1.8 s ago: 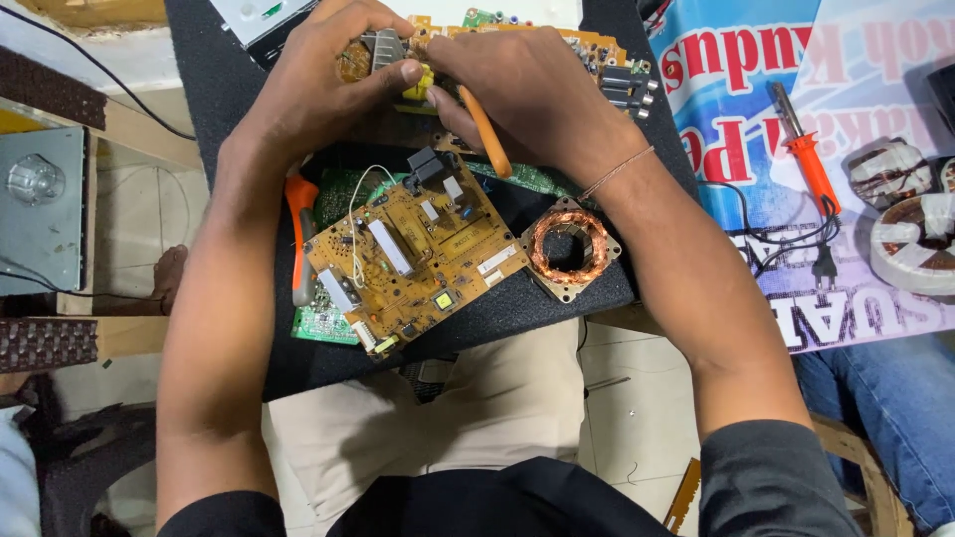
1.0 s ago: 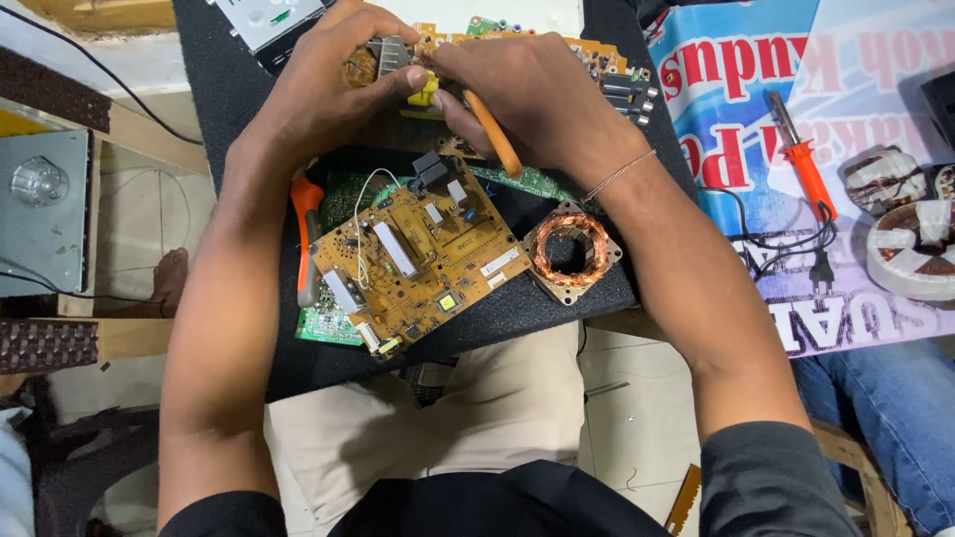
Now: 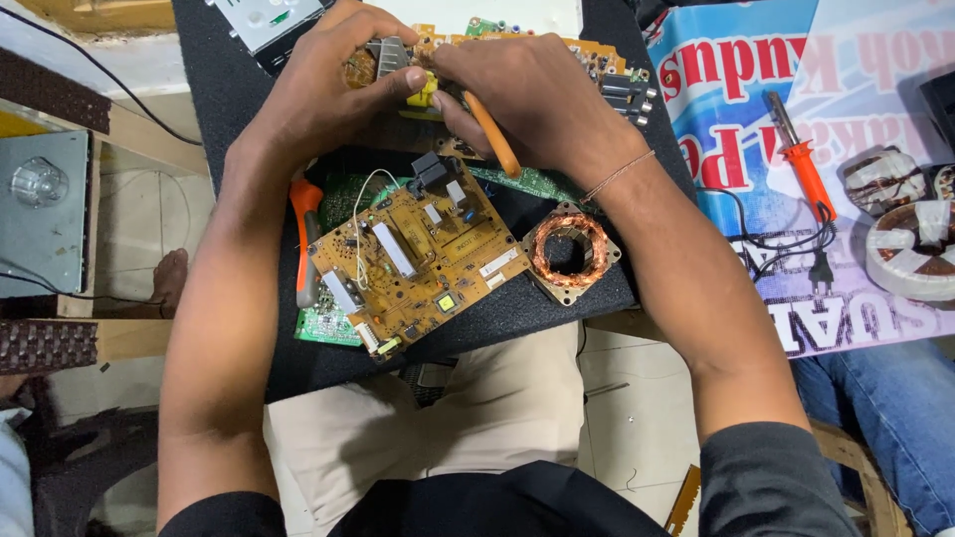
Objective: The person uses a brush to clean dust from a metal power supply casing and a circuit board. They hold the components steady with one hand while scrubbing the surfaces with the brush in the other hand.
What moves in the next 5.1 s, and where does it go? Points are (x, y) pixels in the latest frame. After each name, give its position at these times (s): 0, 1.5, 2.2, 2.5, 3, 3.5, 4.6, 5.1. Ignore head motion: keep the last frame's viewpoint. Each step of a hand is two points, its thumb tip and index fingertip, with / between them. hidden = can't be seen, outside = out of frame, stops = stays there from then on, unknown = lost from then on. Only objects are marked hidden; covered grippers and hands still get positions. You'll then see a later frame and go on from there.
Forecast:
orange-handled brush: (483, 121) (502, 93) (517, 92) (514, 91) (515, 94) (515, 92) (543, 56) (515, 62)
left hand: (418, 74)/(414, 39) (421, 66)/(416, 62) (419, 61)/(411, 49) stops
right hand: (441, 91)/(445, 77) (449, 79)/(454, 83) (448, 58)/(469, 86) (452, 57)/(468, 82) (452, 59)/(461, 82) (449, 51)/(453, 72) (465, 13)/(471, 33) (439, 38)/(453, 30)

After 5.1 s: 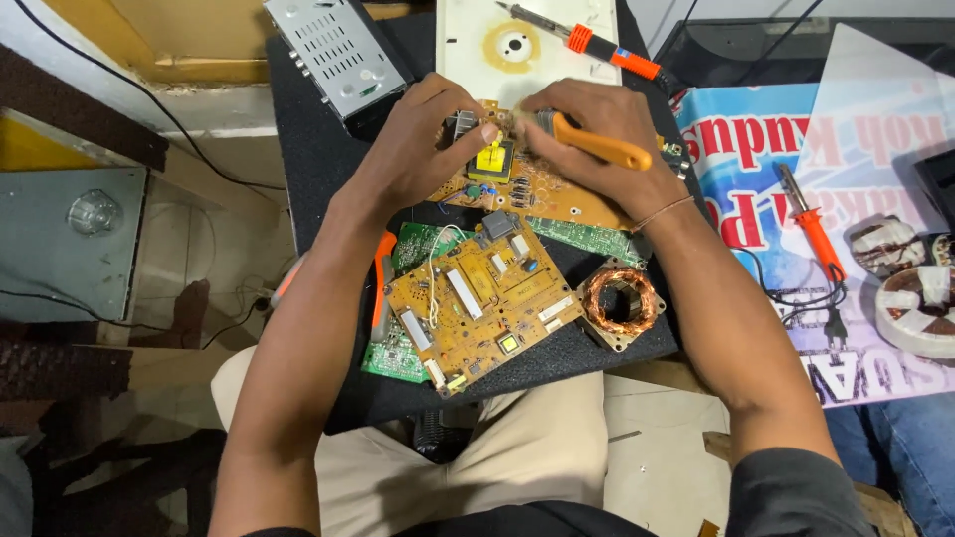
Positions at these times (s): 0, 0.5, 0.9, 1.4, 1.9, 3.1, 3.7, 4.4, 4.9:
orange-handled brush: (579, 139) (601, 133) (632, 106) (585, 131) (585, 131) (622, 142) (559, 191) (564, 153) (535, 203)
black and silver metal casing: (339, 57) (339, 57) (339, 57) (339, 57) (339, 57) (401, 76) (436, 92) (429, 112) (429, 103)
long brown circuit board with yellow transformer: (543, 172) (548, 174) (558, 170) (588, 170) (560, 171) stops
left hand: (491, 132)/(485, 120) (492, 132)/(487, 124) (496, 131)/(491, 121) (545, 166)/(549, 102) (367, 23)/outside (365, 24)/(425, 37) (396, 65)/(460, 72) (396, 80)/(451, 104) (404, 82)/(467, 93)
right hand: (519, 118)/(524, 109) (541, 100)/(534, 94) (563, 92)/(566, 76) (533, 113)/(534, 87) (534, 108)/(533, 98) (548, 102)/(542, 88) (492, 189)/(485, 150) (500, 139)/(495, 107) (482, 194)/(465, 172)

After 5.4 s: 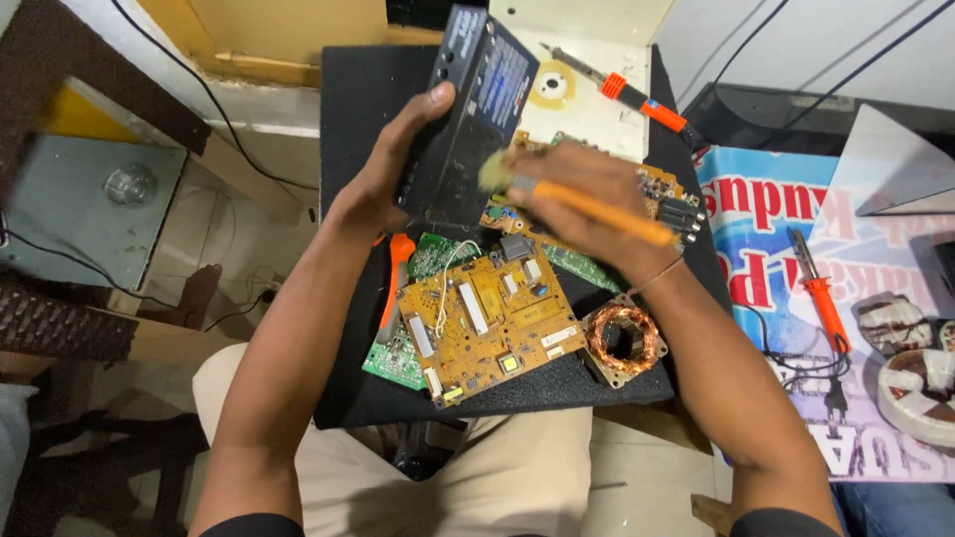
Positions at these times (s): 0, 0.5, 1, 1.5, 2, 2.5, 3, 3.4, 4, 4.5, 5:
orange-handled brush: (576, 200) (579, 191) (593, 183) (559, 220) (564, 209) (577, 203) (573, 197) (592, 173) (619, 158) (610, 183) (620, 159)
black and silver metal casing: (469, 116) (468, 122) (467, 119) (461, 119) (429, 103) (418, 98) (415, 90) (412, 87) (442, 113) (452, 124) (462, 133)
left hand: (443, 95)/(501, 116) (445, 96)/(495, 117) (441, 89)/(492, 118) (435, 88)/(495, 98) (376, 66)/(455, 50) (380, 63)/(440, 56) (364, 59)/(448, 53) (372, 57)/(455, 71) (401, 76)/(446, 103) (416, 80)/(461, 106) (434, 84)/(469, 123)
right hand: (518, 188)/(508, 174) (520, 174)/(514, 158) (528, 174)/(521, 154) (500, 210)/(490, 189) (499, 211)/(487, 189) (509, 197)/(501, 175) (509, 189)/(505, 166) (533, 173)/(515, 156) (557, 149)/(543, 139) (541, 172)/(536, 146) (563, 135)/(569, 103)

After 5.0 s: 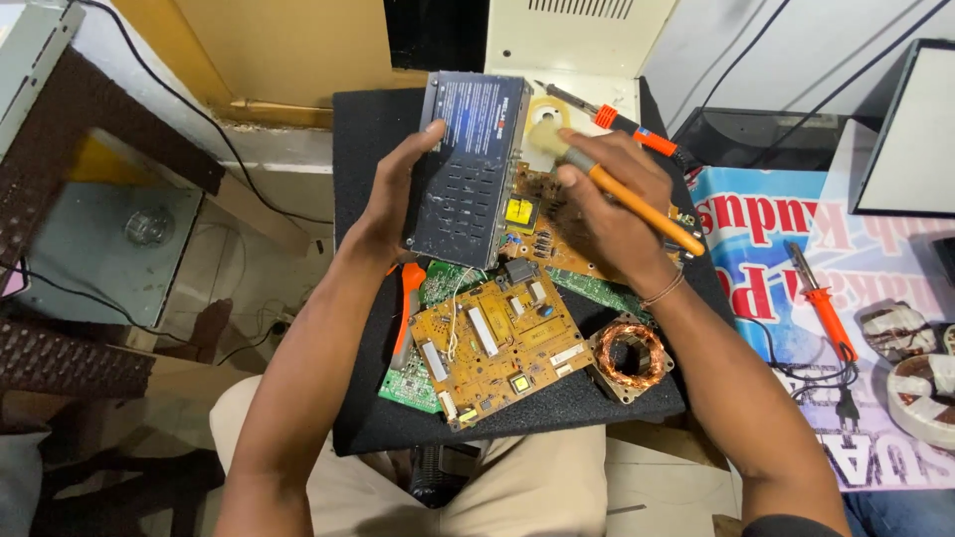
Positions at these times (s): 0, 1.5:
orange-handled brush: (615, 186) (592, 199)
black and silver metal casing: (467, 169) (412, 129)
left hand: (441, 127)/(473, 159) (362, 103)/(433, 96)
right hand: (561, 166)/(565, 137) (545, 180)/(543, 149)

